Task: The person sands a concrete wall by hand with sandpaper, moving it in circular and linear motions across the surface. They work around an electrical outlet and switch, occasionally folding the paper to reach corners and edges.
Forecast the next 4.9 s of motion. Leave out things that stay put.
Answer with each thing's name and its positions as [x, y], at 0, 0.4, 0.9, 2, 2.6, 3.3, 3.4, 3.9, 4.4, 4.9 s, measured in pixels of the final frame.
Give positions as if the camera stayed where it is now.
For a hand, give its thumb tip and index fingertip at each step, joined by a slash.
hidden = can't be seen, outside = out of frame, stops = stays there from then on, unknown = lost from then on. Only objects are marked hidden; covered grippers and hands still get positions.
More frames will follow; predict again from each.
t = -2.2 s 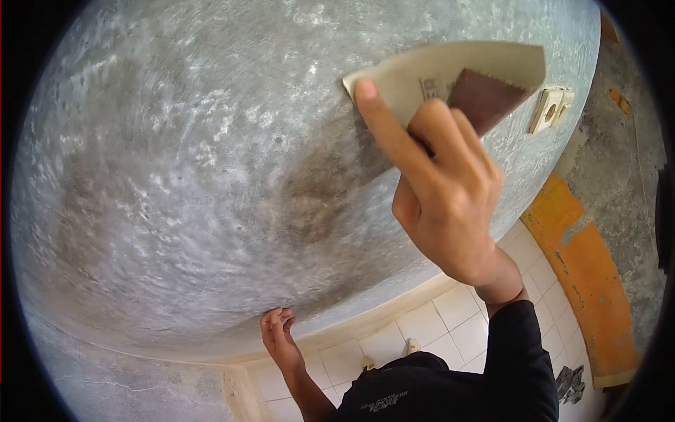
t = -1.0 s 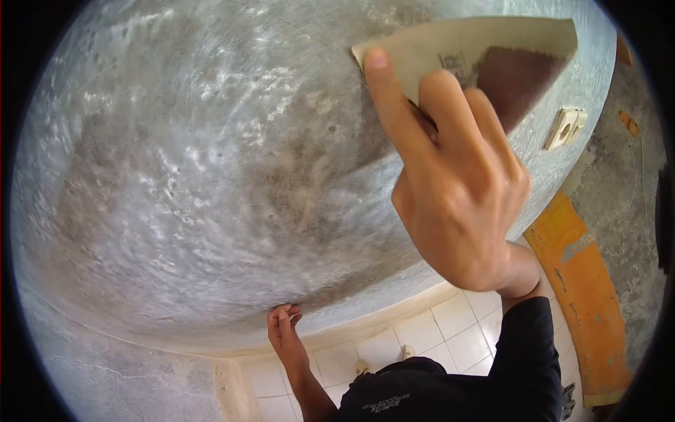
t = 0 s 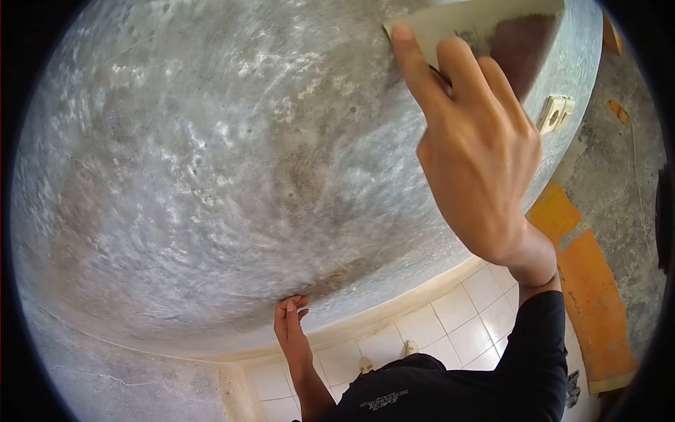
folded sandpaper sheet: [485, 37] [490, 51] [486, 45] [493, 58] [510, 158] [509, 140] [523, 132] [508, 117] [503, 132] [474, 157]
left hand: [289, 305]/[298, 299] [289, 304]/[298, 299] [289, 305]/[298, 299] [293, 304]/[300, 298] [297, 303]/[301, 297] [303, 302]/[305, 296] stops
right hand: [448, 93]/[400, 37] [438, 106]/[398, 52] [435, 97]/[392, 45] [473, 109]/[430, 63] [480, 188]/[482, 151] [486, 172]/[477, 137] [493, 164]/[496, 124] [473, 156]/[472, 123] [473, 159]/[474, 147] [453, 188]/[450, 179]

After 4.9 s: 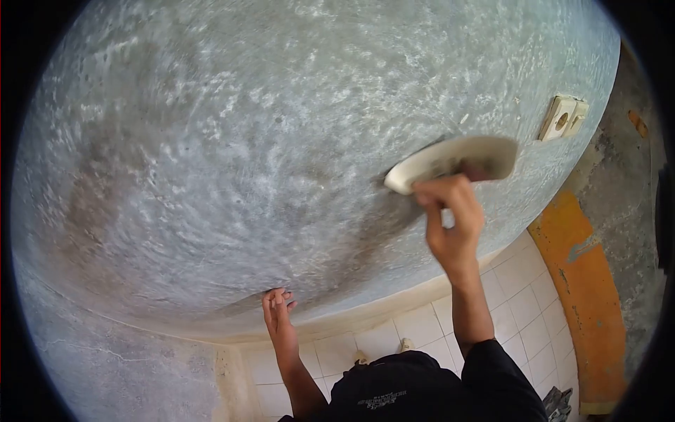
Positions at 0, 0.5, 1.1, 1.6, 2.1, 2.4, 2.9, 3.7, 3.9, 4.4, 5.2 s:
folded sandpaper sheet: [454, 162] [391, 201] [288, 263] [244, 298] [191, 286] [201, 301] [182, 293] [93, 264] [88, 266] [97, 266] [94, 272]
left hand: [278, 297]/[282, 290] [279, 297]/[283, 290] [273, 329]/[275, 322] [271, 308]/[233, 297] [232, 278]/[191, 281] [236, 294]/[201, 294] [213, 298]/[183, 287] [107, 261]/[92, 252] [104, 258]/[91, 250] [121, 254]/[106, 251] [103, 255]/[97, 251]
right hand: [428, 196]/[421, 187] [371, 228]/[367, 224] [281, 284]/[279, 283] [266, 318]/[255, 307] [313, 300]/[300, 298] [300, 309]/[290, 308] [262, 306]/[255, 303] [281, 293]/[274, 290] stops

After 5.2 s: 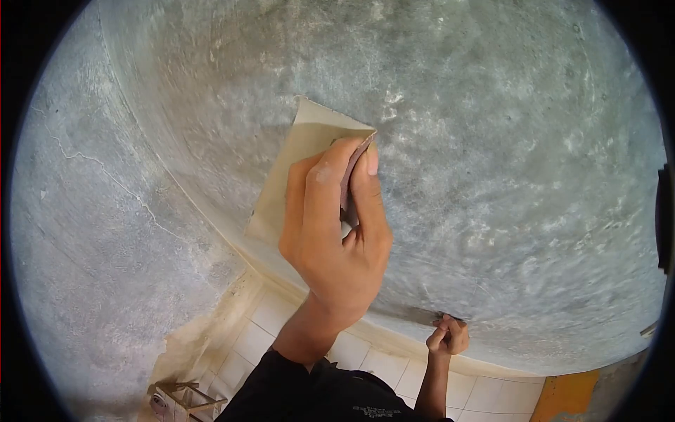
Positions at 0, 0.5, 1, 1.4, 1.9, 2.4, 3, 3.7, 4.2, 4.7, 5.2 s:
folded sandpaper sheet: [306, 164] [302, 190] [289, 192] [288, 184] [288, 173] [301, 184] [292, 180] [284, 167] [294, 151] [291, 158] [295, 159]
left hand: [366, 157]/[358, 141] [369, 160]/[370, 151] [368, 158]/[372, 149] [369, 155]/[369, 145] [360, 152]/[360, 134] [370, 162]/[371, 145] [361, 154]/[362, 140] [373, 169]/[367, 151] [361, 142]/[358, 119] [360, 153]/[356, 132] [349, 159]/[349, 145]
right hand: [448, 322]/[446, 317] [446, 322]/[444, 318] [444, 324]/[442, 320] [436, 328]/[434, 324] [436, 319]/[434, 314] [434, 318]/[433, 314] [433, 317]/[431, 313] [434, 317]/[432, 312] [434, 317]/[431, 308] [433, 312]/[430, 305] [433, 310]/[431, 302]

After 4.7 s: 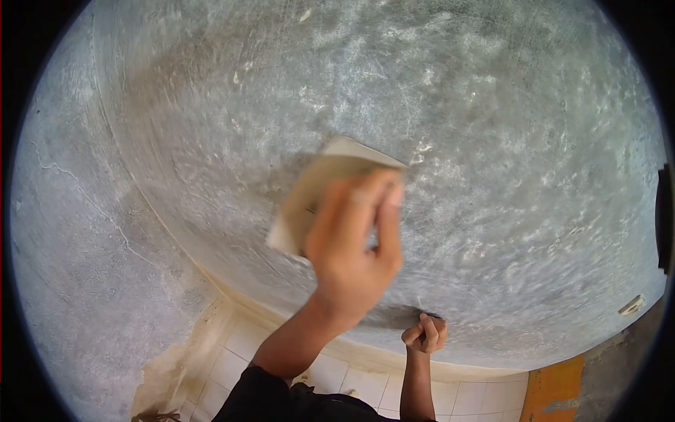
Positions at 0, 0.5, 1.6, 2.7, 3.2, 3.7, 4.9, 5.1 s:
folded sandpaper sheet: [329, 193] [330, 194] [188, 121] [247, 236] [264, 255] [239, 250] [229, 253] [226, 255]
left hand: [390, 190]/[392, 174] [380, 195]/[383, 184] [236, 107]/[236, 105] [269, 241]/[265, 238] [289, 270]/[285, 267] [263, 259]/[258, 254] [239, 259]/[237, 257] [246, 263]/[243, 261]
right hand: [425, 321]/[423, 315] [425, 320]/[424, 313] [425, 320]/[425, 312] [376, 308]/[379, 303] [379, 307]/[381, 302] [382, 306]/[383, 299] [378, 305]/[381, 295] [376, 305]/[379, 295]

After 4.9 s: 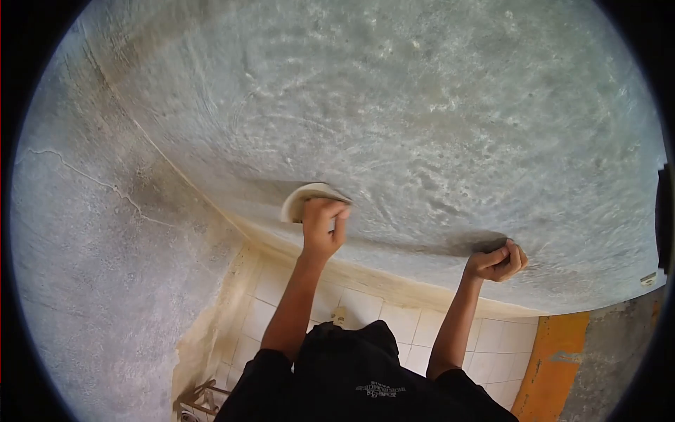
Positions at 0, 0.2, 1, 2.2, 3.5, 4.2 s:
folded sandpaper sheet: [312, 199] [305, 202] [343, 215] [328, 219] [426, 209] [456, 202]
left hand: [329, 205]/[325, 203] [335, 209]/[332, 208] [372, 223]/[369, 222] [351, 221]/[348, 220] [438, 224]/[437, 221] [472, 223]/[471, 218]

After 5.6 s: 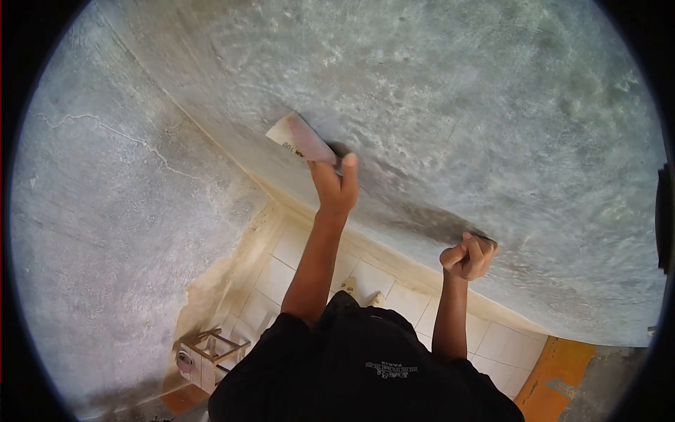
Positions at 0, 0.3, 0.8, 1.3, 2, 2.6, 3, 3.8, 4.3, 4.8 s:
folded sandpaper sheet: [301, 139] [312, 156] [302, 171] [279, 176] [269, 173] [275, 173] [269, 169] [259, 155] [269, 160] [252, 154]
left hand: [359, 162]/[325, 127] [355, 167]/[338, 142] [327, 178]/[312, 164] [281, 177]/[292, 170] [266, 172]/[282, 167] [278, 169]/[293, 168] [272, 169]/[287, 165] [265, 159]/[273, 151] [282, 167]/[274, 154] [263, 160]/[255, 148]
right hand: [469, 243]/[465, 236] [471, 246]/[466, 239] [468, 243]/[466, 234] [472, 237]/[472, 226] [450, 234]/[453, 224] [450, 232]/[451, 223] [405, 225]/[403, 217] [393, 213]/[389, 204] [395, 218]/[392, 211] [356, 198]/[351, 191]

